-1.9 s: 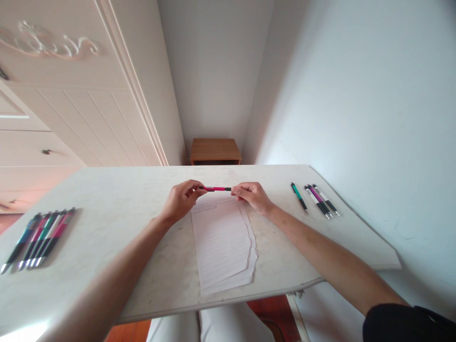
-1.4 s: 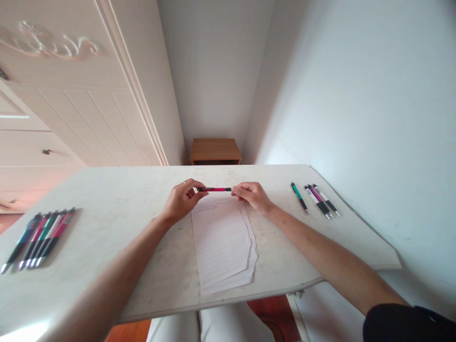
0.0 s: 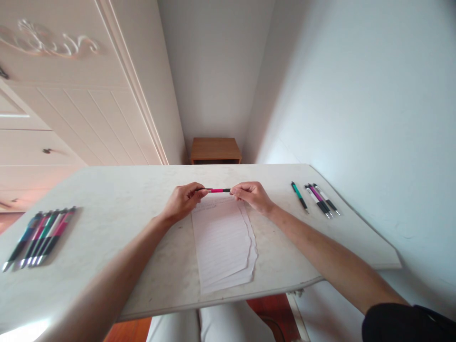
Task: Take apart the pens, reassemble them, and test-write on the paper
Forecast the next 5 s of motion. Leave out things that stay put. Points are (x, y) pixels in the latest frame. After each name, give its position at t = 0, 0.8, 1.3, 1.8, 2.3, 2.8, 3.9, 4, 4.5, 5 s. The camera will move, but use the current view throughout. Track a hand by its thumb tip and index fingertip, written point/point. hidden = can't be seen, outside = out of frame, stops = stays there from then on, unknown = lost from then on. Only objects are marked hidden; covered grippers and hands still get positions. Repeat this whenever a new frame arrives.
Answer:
pink pen barrel: (213, 191) (212, 190) (212, 191) (213, 190) (208, 188) (206, 187) (196, 192) (195, 190) (195, 193) (198, 190)
black pen grip section: (228, 190) (228, 190) (228, 190) (228, 189) (231, 185) (237, 181) (242, 176) (242, 177) (241, 179) (232, 188)
thin ink refill: hidden hidden hidden hidden (222, 185) (224, 182) (231, 177) (231, 178) (229, 181) (221, 191)
left hand: (207, 190)/(205, 195) (209, 191)/(205, 191) (206, 188)/(202, 196) (204, 187)/(200, 200) (200, 183)/(197, 200) (198, 182)/(198, 196) (194, 186)/(197, 186) (193, 185)/(196, 184) (192, 191)/(193, 192) (204, 194)/(203, 185)
right hand: (231, 190)/(232, 198) (232, 190)/(233, 198) (232, 191)/(233, 198) (232, 190)/(234, 198) (235, 187)/(235, 192) (239, 186)/(238, 181) (245, 181)/(244, 177) (244, 181)/(244, 177) (243, 183)/(243, 180) (234, 192)/(234, 188)

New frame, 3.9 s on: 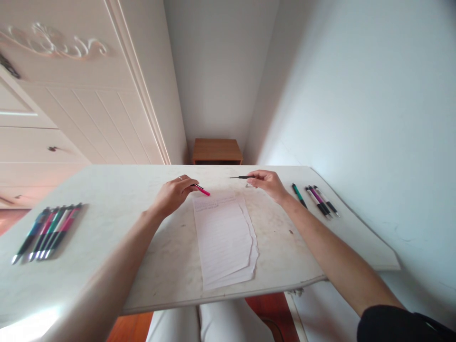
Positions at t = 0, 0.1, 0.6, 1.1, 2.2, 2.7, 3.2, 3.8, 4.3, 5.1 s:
black pen grip section: (245, 177) (245, 177) (243, 179) (235, 188) (256, 185) (250, 191) stops
thin ink refill: (234, 178) (234, 178) (232, 181) (223, 191) (220, 186) (221, 188) (221, 188) (224, 194) (225, 194) (228, 197)
left hand: (197, 185)/(200, 185) (197, 184)/(199, 184) (195, 191)/(196, 191) (207, 194)/(206, 184) (206, 189)/(208, 191) (207, 191)/(209, 193) (207, 191)/(209, 193) (210, 196)/(213, 195) (211, 195)/(213, 196) (214, 199)/(216, 201)
right hand: (247, 181)/(247, 177) (247, 181)/(246, 177) (245, 183)/(245, 180) (237, 192)/(236, 188) (258, 189)/(257, 186) (252, 195)/(251, 191) (257, 173)/(258, 178) (235, 196)/(233, 193) (239, 194)/(239, 196) (253, 188)/(251, 190)

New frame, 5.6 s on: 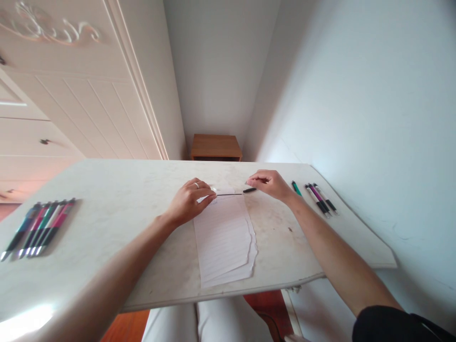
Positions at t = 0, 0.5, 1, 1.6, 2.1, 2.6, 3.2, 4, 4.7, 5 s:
thin ink refill: (229, 194) (231, 199) (249, 199) (256, 199) stops
left hand: (215, 196)/(216, 198) (223, 203)/(224, 202) (192, 182)/(197, 181) (187, 183)/(194, 182) (187, 183)/(194, 182) (201, 187)/(199, 181) (197, 179)/(201, 182) (197, 180)/(201, 182) stops
right hand: (248, 182)/(248, 185) (238, 199)/(237, 201) (254, 197)/(252, 199) (255, 173)/(263, 183) (259, 170)/(259, 179) (259, 172)/(260, 180) (229, 189)/(228, 184) (211, 192)/(209, 187) (215, 186)/(212, 189) (221, 181)/(219, 181)

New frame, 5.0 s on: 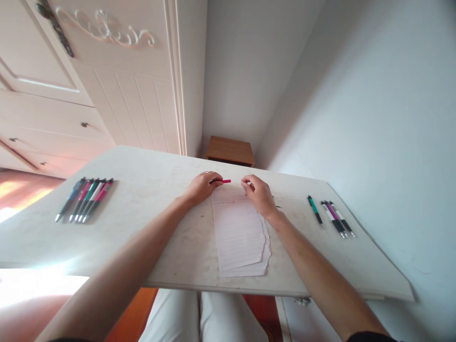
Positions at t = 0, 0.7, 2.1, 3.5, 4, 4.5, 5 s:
pink pen barrel: (222, 181) (222, 179) (202, 162) (236, 187) stops
left hand: (222, 182)/(223, 182) (222, 179)/(224, 181) (200, 165)/(203, 166) (235, 187)/(236, 189) stops
right hand: (243, 183)/(241, 183) (243, 185)/(237, 180) (235, 174)/(233, 174) (250, 184)/(251, 174) (250, 188)/(247, 177) (249, 190)/(246, 177) (248, 190)/(244, 179)

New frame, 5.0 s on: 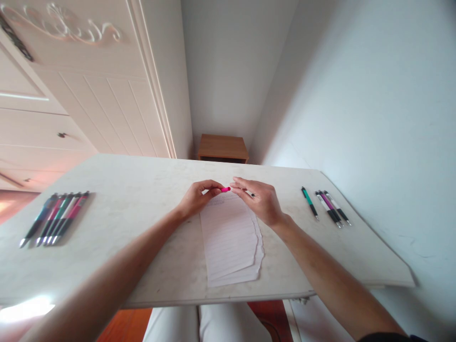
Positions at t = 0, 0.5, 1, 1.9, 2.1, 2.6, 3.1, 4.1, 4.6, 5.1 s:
thin ink refill: hidden (262, 202) (262, 202) (261, 201) (260, 202) (257, 200) (245, 186) (240, 190) (238, 192) (237, 192)
right hand: (234, 190)/(229, 179) (268, 167)/(266, 159) (262, 183)/(260, 183) (271, 204)/(270, 203) (270, 205)/(270, 206) (267, 202)/(267, 205) (254, 189)/(252, 189) (252, 190)/(246, 192) (246, 192)/(237, 189) (243, 192)/(236, 189)

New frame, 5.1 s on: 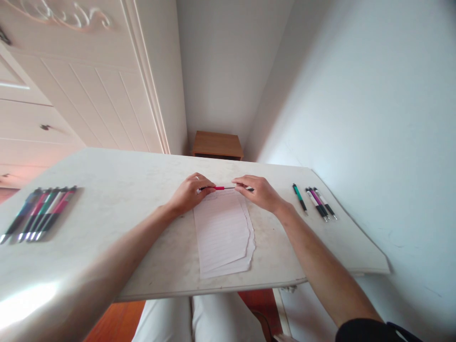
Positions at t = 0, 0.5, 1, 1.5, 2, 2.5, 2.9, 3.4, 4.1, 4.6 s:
right hand: (236, 187)/(229, 184) (234, 187)/(229, 184) (246, 176)/(243, 171) (257, 186)/(254, 186) (257, 189)/(254, 186) (253, 185)/(249, 188) (252, 185)/(250, 188) (255, 176)/(254, 178) (248, 182)/(242, 175) (247, 183)/(241, 175)

